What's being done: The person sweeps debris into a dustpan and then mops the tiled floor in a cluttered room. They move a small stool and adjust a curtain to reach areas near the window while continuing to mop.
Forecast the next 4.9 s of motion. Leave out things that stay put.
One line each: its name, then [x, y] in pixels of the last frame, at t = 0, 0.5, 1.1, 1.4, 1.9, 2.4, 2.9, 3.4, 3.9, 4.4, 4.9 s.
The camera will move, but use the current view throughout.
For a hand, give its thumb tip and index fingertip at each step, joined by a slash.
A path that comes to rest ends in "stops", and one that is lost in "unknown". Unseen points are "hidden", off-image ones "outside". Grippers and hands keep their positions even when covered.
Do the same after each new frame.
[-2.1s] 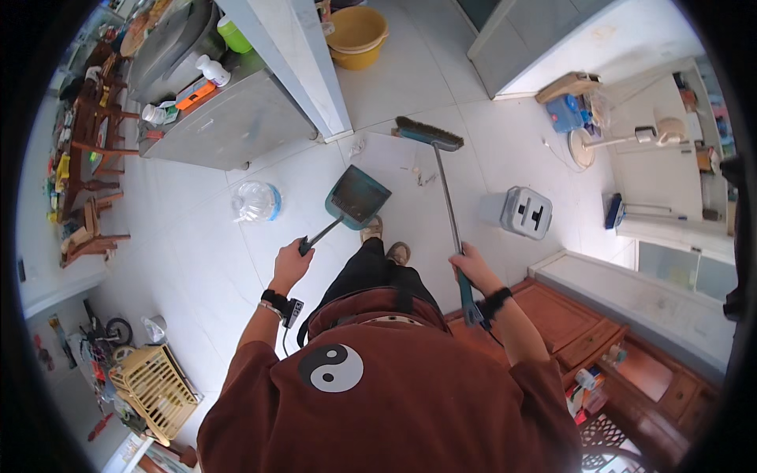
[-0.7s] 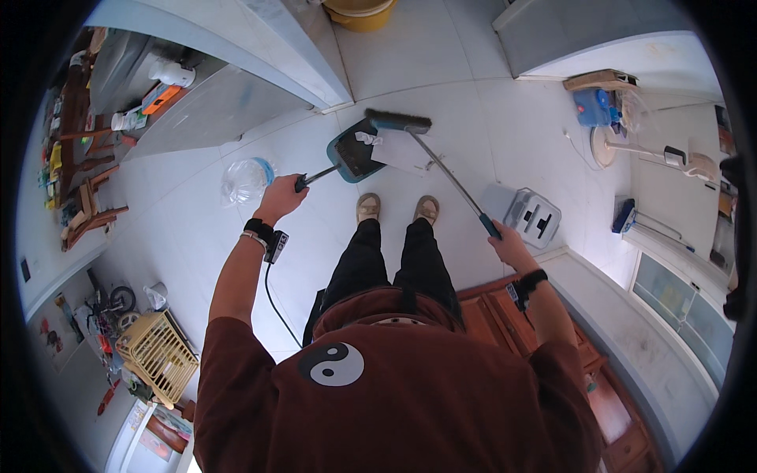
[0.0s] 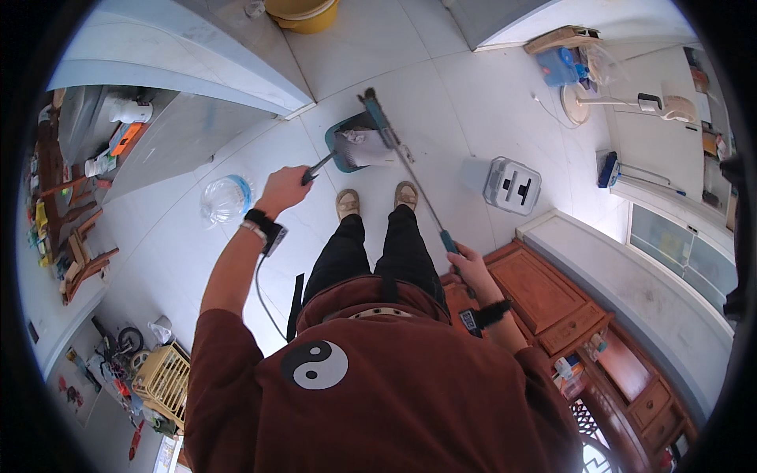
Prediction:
teal broom with metal handle: [410, 173] [414, 203] [400, 202] [415, 203] [399, 237] [325, 321] [256, 333] [207, 364] [210, 394] [211, 408] [220, 418]
teal long-handled dustpan: [350, 147] [364, 168] [366, 174] [364, 179] [334, 205] [271, 317] [255, 404] [258, 433] [264, 461] [273, 472] [282, 469]
white sheet of paper: [371, 147] [377, 164] [389, 154] [385, 153] [348, 181] [250, 316] [247, 409] [252, 443] [262, 470] outside outside
crumpled white paper scrap: [348, 137] [357, 162] [362, 175] [364, 182] [311, 284] [277, 358] [259, 403] [258, 437] [262, 464] hidden hidden
left hand: [312, 181]/[309, 174] [334, 209]/[330, 203] [334, 223]/[327, 213] [333, 245]/[325, 235] [332, 286]/[323, 283] [319, 355]/[322, 354] [293, 401]/[297, 399] [291, 432]/[293, 429] [287, 460]/[288, 459] [287, 460]/[287, 459] [285, 451]/[285, 450]
right hand: [449, 255]/[448, 243] [425, 261]/[425, 259] [451, 287]/[445, 276] [496, 296]/[487, 279] [511, 287]/[508, 283] [429, 328]/[427, 323] [268, 299]/[269, 295] [192, 342]/[190, 341] [191, 381]/[189, 378] [193, 398]/[190, 396] [200, 409]/[197, 408]

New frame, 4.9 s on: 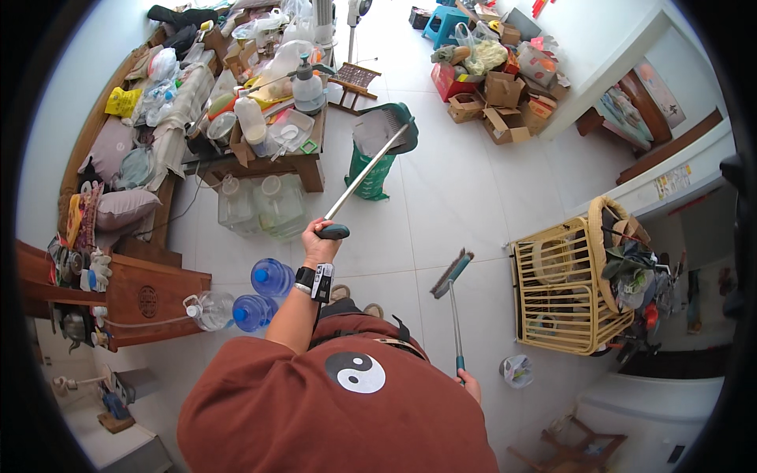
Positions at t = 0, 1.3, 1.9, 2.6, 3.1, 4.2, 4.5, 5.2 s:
teal broom with metal handle: [455, 313] [417, 230] [424, 241] [413, 221] [409, 226] [441, 217] [445, 228] [449, 250]
teal long-handled dustpan: [386, 135] [379, 135] [378, 146] [388, 134] [392, 119] [357, 139] [367, 137] [392, 141]
left hand: [320, 216]/[312, 227] [320, 205]/[321, 201] [307, 202]/[319, 194] [312, 205]/[314, 200] [298, 208]/[307, 196] [300, 224]/[302, 217] [292, 224]/[296, 215] [250, 275]/[258, 241]
right hand: [460, 370]/[461, 376] [439, 325]/[448, 306] [448, 347]/[459, 326] [439, 339]/[450, 314] [434, 338]/[444, 318] [480, 331]/[490, 308] [478, 332]/[487, 311] [460, 336]/[469, 321]

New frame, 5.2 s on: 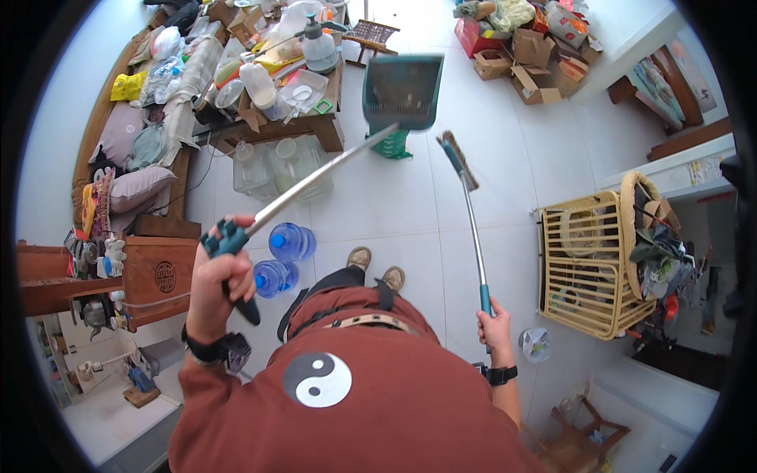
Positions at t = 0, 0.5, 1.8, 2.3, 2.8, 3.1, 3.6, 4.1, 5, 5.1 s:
teal broom with metal handle: [472, 219] [423, 261] outside outside [158, 443] [142, 433] [147, 430] [156, 450] [153, 460] [153, 462]
teal long-handled dustpan: [399, 99] [353, 249] [314, 370] [270, 408] [243, 433] [230, 434] [215, 430] [202, 422] stops
left hand: [239, 263]/[249, 223] [292, 344]/[293, 321] [305, 415]/[292, 403] [274, 446]/[268, 441] [246, 458]/[244, 457] [234, 459]/[234, 460] [212, 454]/[211, 451] [197, 444]/[196, 439] [193, 433]/[193, 432] [188, 429]/[184, 431]
right hand: [479, 313]/[490, 296] [458, 315]/[458, 306] [255, 437]/[274, 442] [205, 416]/[211, 410] [168, 393]/[173, 392] [156, 395]/[160, 393] [154, 396]/[154, 396] [173, 419]/[171, 418] [169, 438]/[169, 436] [173, 450]/[173, 449]

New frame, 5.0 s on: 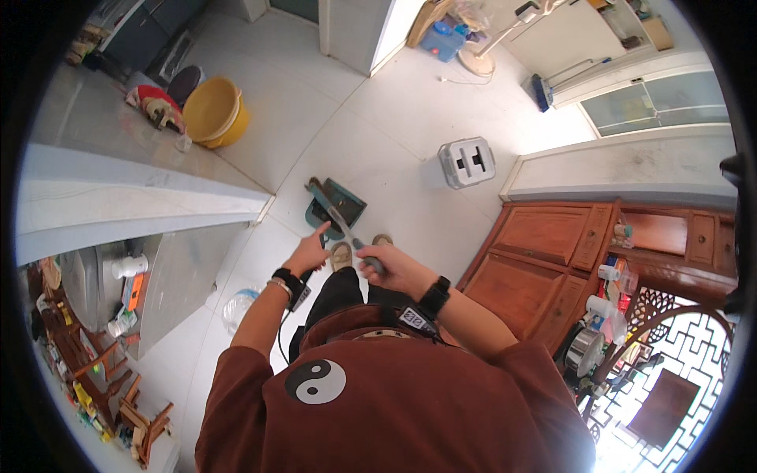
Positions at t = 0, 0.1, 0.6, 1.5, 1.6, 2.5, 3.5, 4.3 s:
teal broom with metal handle: [341, 221] [336, 223] [343, 217] hidden hidden [388, 49] hidden hidden
teal long-handled dustpan: [334, 210] [338, 212] [354, 205] [319, 168] [319, 168] [319, 168] hidden hidden
left hand: [328, 252]/[327, 224] [340, 255]/[340, 225] [315, 238]/[315, 225] [297, 169]/[287, 162] [299, 139]/[286, 135] outside [564, 60]/[562, 62] [636, 116]/[633, 117]
right hand: [356, 252]/[361, 259] [324, 248]/[328, 256] [324, 230]/[318, 234] [484, 182]/[479, 187] [484, 162]/[481, 167] [520, 109]/[521, 112] [601, 128]/[597, 127] [627, 187]/[625, 185]

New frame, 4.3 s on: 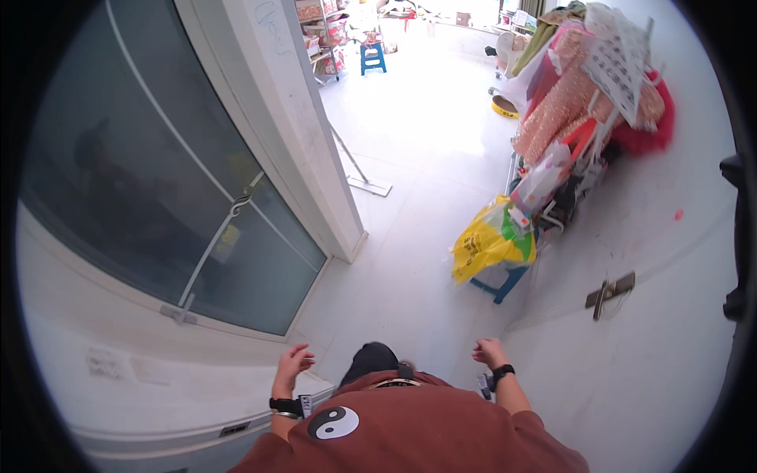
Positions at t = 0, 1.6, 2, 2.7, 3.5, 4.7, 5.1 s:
white flat mop with metal pole: [349, 156] [349, 156] [349, 156] [341, 122] [381, 86] [344, 83] [351, 99]
left hand: [304, 349]/[307, 344] [318, 30]/[316, 31] [312, 97]/[301, 102] [320, 87]/[318, 88] [382, 63]/[381, 71] [343, 71]/[343, 71] [354, 87]/[354, 90]
right hand: [479, 342]/[475, 344] [442, 69]/[442, 73] [417, 65]/[416, 68] [399, 72]/[398, 76] [385, 18]/[387, 20] [363, 38]/[363, 39] [372, 56]/[372, 59]

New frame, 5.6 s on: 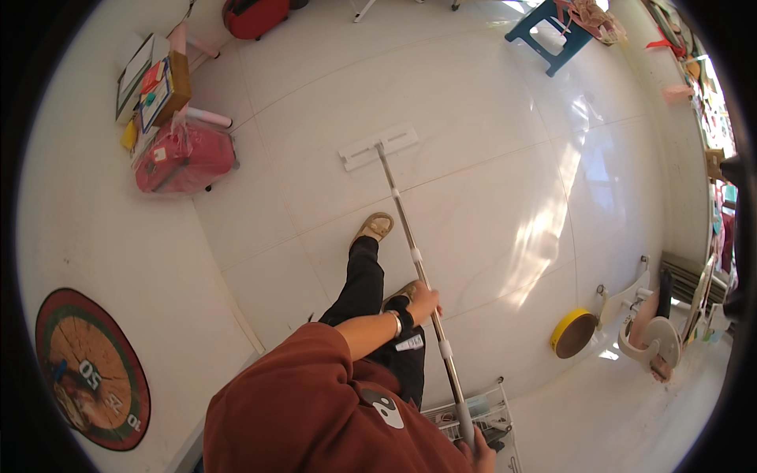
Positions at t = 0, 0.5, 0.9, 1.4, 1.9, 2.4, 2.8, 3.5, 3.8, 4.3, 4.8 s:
white flat mop with metal pole: [418, 260] [358, 171] [413, 313] [413, 300] [305, 224] [339, 379] [306, 320] [307, 392] [315, 435] outside outside
left hand: [435, 289]/[425, 285] [371, 182]/[362, 180] [422, 336]/[413, 326] [425, 323]/[418, 317] [322, 232]/[319, 227] [352, 397]/[350, 390] [319, 321]/[317, 327] [309, 382]/[309, 381] [319, 428]/[320, 425] [322, 459]/[322, 459] [316, 446]/[313, 443]
right hand: [462, 442]/[476, 425] [386, 320]/[403, 300] outside/[425, 470] outside/[443, 460] [319, 357]/[329, 333] outside [328, 453]/[334, 438] outside outside outside outside

